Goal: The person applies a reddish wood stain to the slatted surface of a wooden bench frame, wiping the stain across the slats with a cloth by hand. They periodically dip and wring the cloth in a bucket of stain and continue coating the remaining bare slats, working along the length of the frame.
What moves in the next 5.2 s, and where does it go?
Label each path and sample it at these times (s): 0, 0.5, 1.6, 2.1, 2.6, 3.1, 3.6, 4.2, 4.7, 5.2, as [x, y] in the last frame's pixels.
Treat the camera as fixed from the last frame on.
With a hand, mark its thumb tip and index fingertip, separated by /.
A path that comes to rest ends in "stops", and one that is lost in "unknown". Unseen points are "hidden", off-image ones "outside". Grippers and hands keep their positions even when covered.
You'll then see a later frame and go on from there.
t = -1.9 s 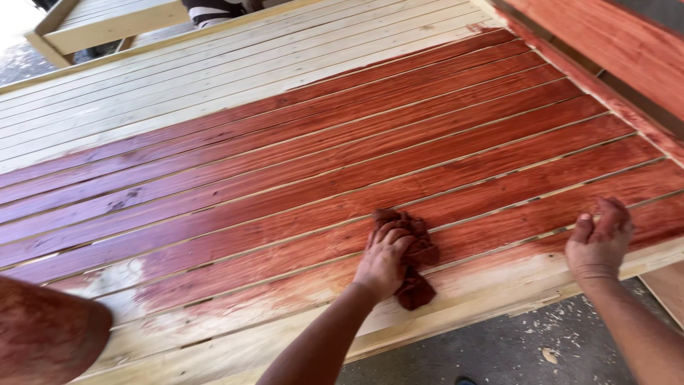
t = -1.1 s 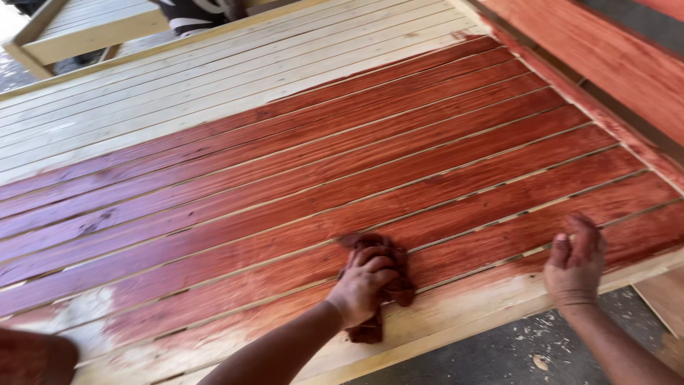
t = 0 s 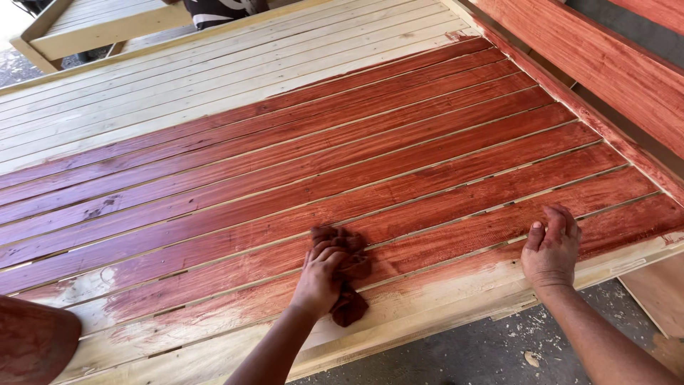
stain-soaked reddish cloth: [344, 272] [374, 259] [396, 265] [500, 233] [417, 248] [251, 287] [227, 260] [301, 250] [151, 304] [322, 258]
left hand: [343, 276]/[351, 255] [370, 265]/[379, 243] [391, 281]/[413, 263] [511, 245]/[525, 226] [409, 255]/[420, 234] [242, 288]/[246, 269] [235, 260]/[223, 246] [301, 258]/[298, 234] [150, 308]/[142, 295] [330, 267]/[321, 245]
right hand: [535, 224]/[545, 209] [535, 221]/[544, 204] [539, 222]/[546, 207] [538, 223]/[544, 208] [452, 230]/[459, 214] [414, 242]/[420, 224] [403, 252]/[408, 235] [414, 250]/[417, 236] [413, 244]/[416, 233] [400, 244]/[401, 232]

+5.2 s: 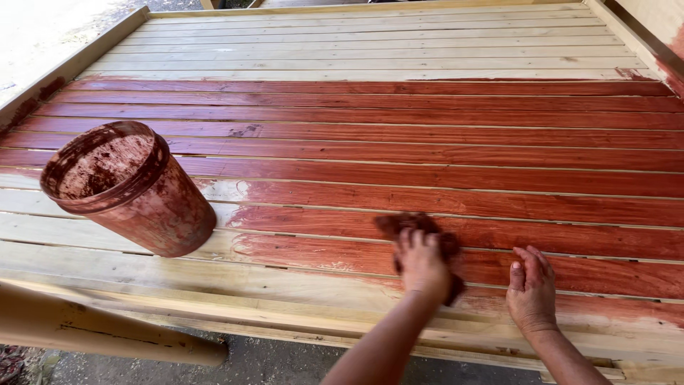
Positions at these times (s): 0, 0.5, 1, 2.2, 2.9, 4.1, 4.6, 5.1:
stain-soaked reddish cloth: [430, 248] [428, 250] [265, 230] [261, 238] [416, 259] [415, 252] [465, 246] [272, 200]
left hand: [436, 258]/[432, 236] [424, 262]/[427, 234] [270, 236]/[259, 219] [261, 243]/[266, 225] [401, 284]/[430, 273] [418, 274]/[437, 256] [457, 256]/[471, 240] [280, 208]/[276, 192]
right hand: [516, 262]/[517, 251] [523, 263]/[527, 251] [536, 260]/[540, 259] [536, 264]/[538, 258] [538, 265]/[537, 260] [534, 269]/[532, 262] [538, 274]/[536, 266] [557, 275]/[555, 273]

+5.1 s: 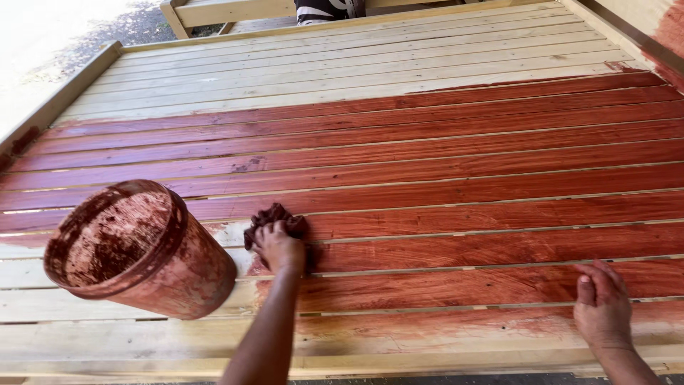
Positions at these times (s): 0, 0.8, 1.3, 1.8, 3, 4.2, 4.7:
stain-soaked reddish cloth: [280, 232] [326, 231] [314, 237] [338, 264] [261, 268] [373, 79] [354, 140]
plastic stain bucket: [141, 251] [141, 251] [141, 251] [141, 251] [346, 165] [330, 165] [330, 165]
left hand: [289, 240]/[283, 223] [327, 238]/[321, 217] [328, 248]/[324, 228] [338, 266]/[345, 243] [256, 253]/[255, 234] [353, 85]/[349, 55] [334, 130]/[329, 110]
right hand: [584, 276]/[580, 272] [591, 283]/[586, 278] [502, 247]/[497, 239] [211, 204]/[221, 205] [390, 147]/[387, 147] [392, 55]/[395, 45] [359, 155]/[359, 144]

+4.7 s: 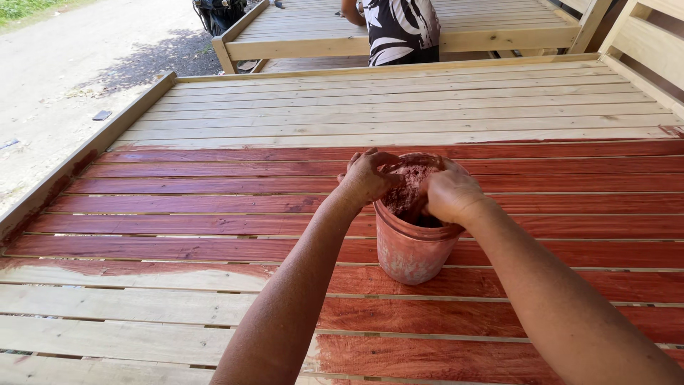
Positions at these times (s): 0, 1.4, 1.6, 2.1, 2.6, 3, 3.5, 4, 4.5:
stain-soaked reddish cloth: [419, 192] [426, 146] [444, 122] [405, 182] [436, 192] [434, 187] [430, 194] [437, 160] [434, 167]
left hand: [400, 181]/[394, 161] [433, 186]/[381, 133] [427, 177]/[405, 157] [392, 160]/[386, 155] [450, 181]/[455, 121] [448, 161]/[432, 158] [438, 161]/[428, 160] [393, 152]/[414, 169] [405, 152]/[417, 157]
right hand: [424, 208]/[423, 196] [440, 85]/[443, 83] [479, 35]/[479, 36] [394, 219]/[405, 150] [415, 185]/[418, 161] [407, 197]/[414, 182] [413, 192]/[422, 180] [418, 135]/[431, 120] [417, 157]/[432, 143]

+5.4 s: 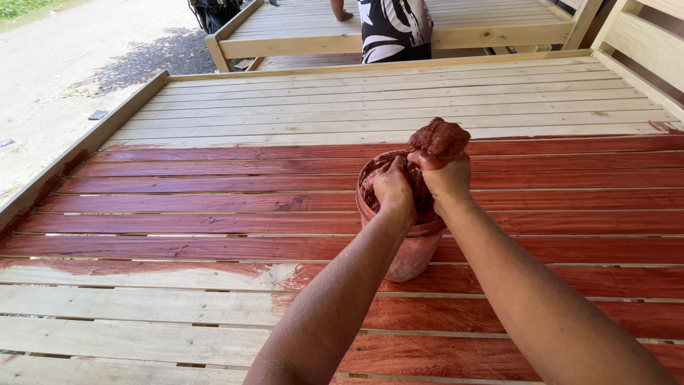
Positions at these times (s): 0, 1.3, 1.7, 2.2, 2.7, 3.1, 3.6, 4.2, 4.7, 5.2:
stain-soaked reddish cloth: [430, 163] [426, 154] [426, 158] [411, 133] [292, 236] [276, 271] [276, 267] [256, 260] [249, 246] [223, 251]
left hand: [398, 159]/[404, 157] [401, 159]/[403, 170] [409, 163]/[417, 160] [357, 166]/[371, 167] [302, 235]/[298, 207] [277, 266]/[280, 240] [260, 240]/[272, 233] [259, 222]/[260, 223] [214, 189]/[212, 187] [178, 230]/[175, 222]
right hand: [411, 153]/[417, 145] [407, 148]/[417, 149] [411, 141]/[432, 123] [400, 87]/[424, 72] [283, 222]/[291, 202] [262, 261]/[269, 231] [262, 283]/[270, 233] [262, 280]/[255, 250] [300, 261]/[304, 255] [302, 256]/[298, 252]

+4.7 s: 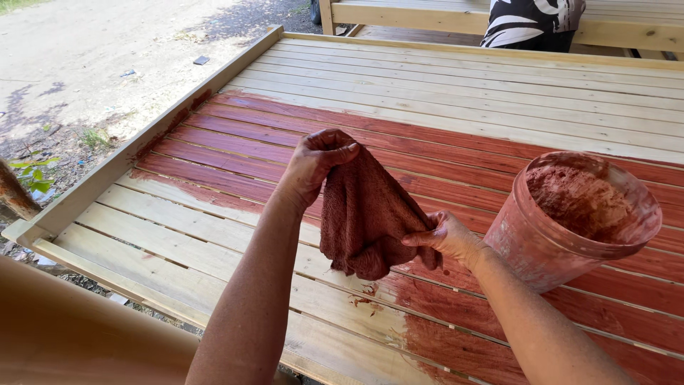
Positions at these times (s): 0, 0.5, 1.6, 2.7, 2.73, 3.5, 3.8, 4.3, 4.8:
stain-soaked reddish cloth: [366, 214] [342, 212] [361, 259] [311, 241] [313, 243] [308, 248] [367, 269] [395, 270] [252, 231]
left hand: [356, 150]/[354, 147] [306, 181]/[304, 174] [376, 275]/[386, 270] [335, 248]/[326, 228] [334, 244]/[327, 228] [346, 268]/[324, 229] [396, 293]/[380, 254] [397, 300]/[405, 268] [268, 245]/[257, 222]
right hand: [405, 242]/[407, 236] [420, 238]/[412, 232] [424, 273]/[432, 255] [438, 277]/[442, 265] [438, 275]/[442, 264] [440, 269]/[444, 260] [445, 259]/[450, 251] [433, 235]/[437, 230] [375, 224]/[378, 220]

